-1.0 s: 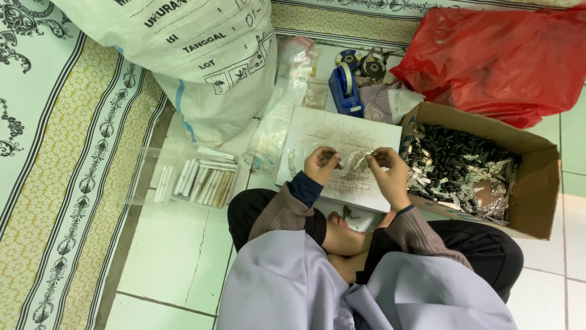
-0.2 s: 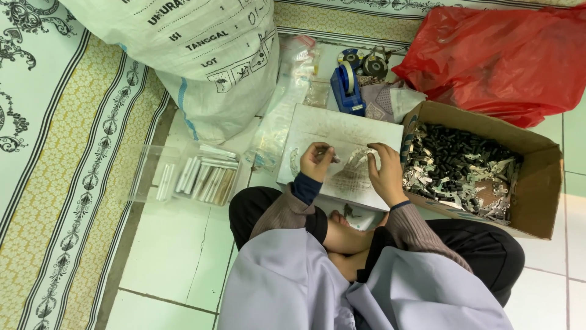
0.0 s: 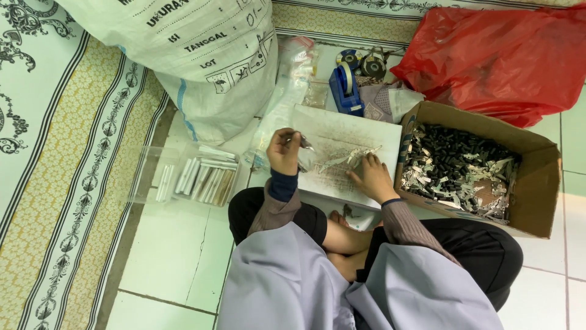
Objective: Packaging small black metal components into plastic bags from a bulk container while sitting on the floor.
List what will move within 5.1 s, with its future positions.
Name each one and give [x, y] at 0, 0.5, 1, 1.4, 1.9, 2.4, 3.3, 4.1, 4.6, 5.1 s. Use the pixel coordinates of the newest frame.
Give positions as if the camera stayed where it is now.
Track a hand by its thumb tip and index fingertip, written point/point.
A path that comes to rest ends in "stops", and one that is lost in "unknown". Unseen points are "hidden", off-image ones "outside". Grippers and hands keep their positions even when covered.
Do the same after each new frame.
small clear plastic bag with metal pieces: [304, 145] [315, 148] [336, 158] [342, 157] [297, 134] [304, 138] [341, 156] [298, 139] [315, 145] [342, 151]
flat silver metal piece: hidden hidden hidden hidden [328, 167] [324, 174] [366, 151] hidden hidden hidden
left hand: [299, 134]/[296, 133] [314, 141]/[310, 139] [337, 151]/[336, 150] [344, 150]/[341, 149] [299, 123]/[296, 122] [301, 127]/[299, 127] [341, 152]/[338, 150] [292, 130]/[289, 131] [315, 135]/[313, 135] [341, 147]/[338, 146]
right hand: [347, 172]/[362, 158] [330, 199]/[344, 184] [365, 167]/[368, 160] [356, 140]/[357, 133] [326, 185]/[332, 160] [326, 195]/[331, 178] [376, 149]/[382, 144] [321, 197]/[318, 179] [338, 168]/[340, 164] [350, 149]/[354, 145]

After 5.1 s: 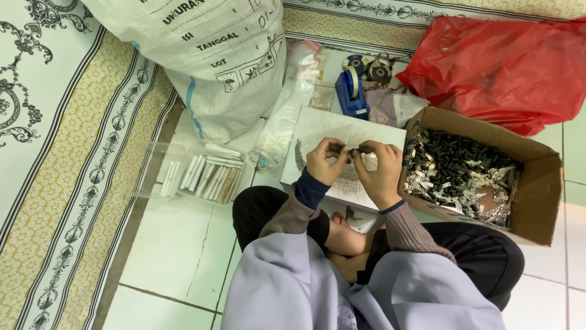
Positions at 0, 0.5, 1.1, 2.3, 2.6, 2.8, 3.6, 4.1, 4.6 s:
small clear plastic bag with metal pieces: [349, 152] [315, 142] [314, 139] [323, 141] [306, 146] [317, 147] [331, 156] [344, 157] [317, 152]
left hand: [348, 148]/[345, 147] [312, 131]/[309, 131] [309, 129]/[308, 130] [319, 131]/[317, 132] [296, 141]/[291, 140] [316, 137]/[311, 140] [330, 142]/[327, 140] [342, 146]/[340, 146] [314, 139]/[308, 140]
right hand: [357, 150]/[361, 146] [366, 142]/[369, 131] [324, 191]/[328, 174] [368, 142]/[367, 136] [335, 194]/[347, 163] [334, 194]/[341, 171] [365, 163]/[367, 151] [367, 141]/[369, 128] [345, 175]/[362, 151]

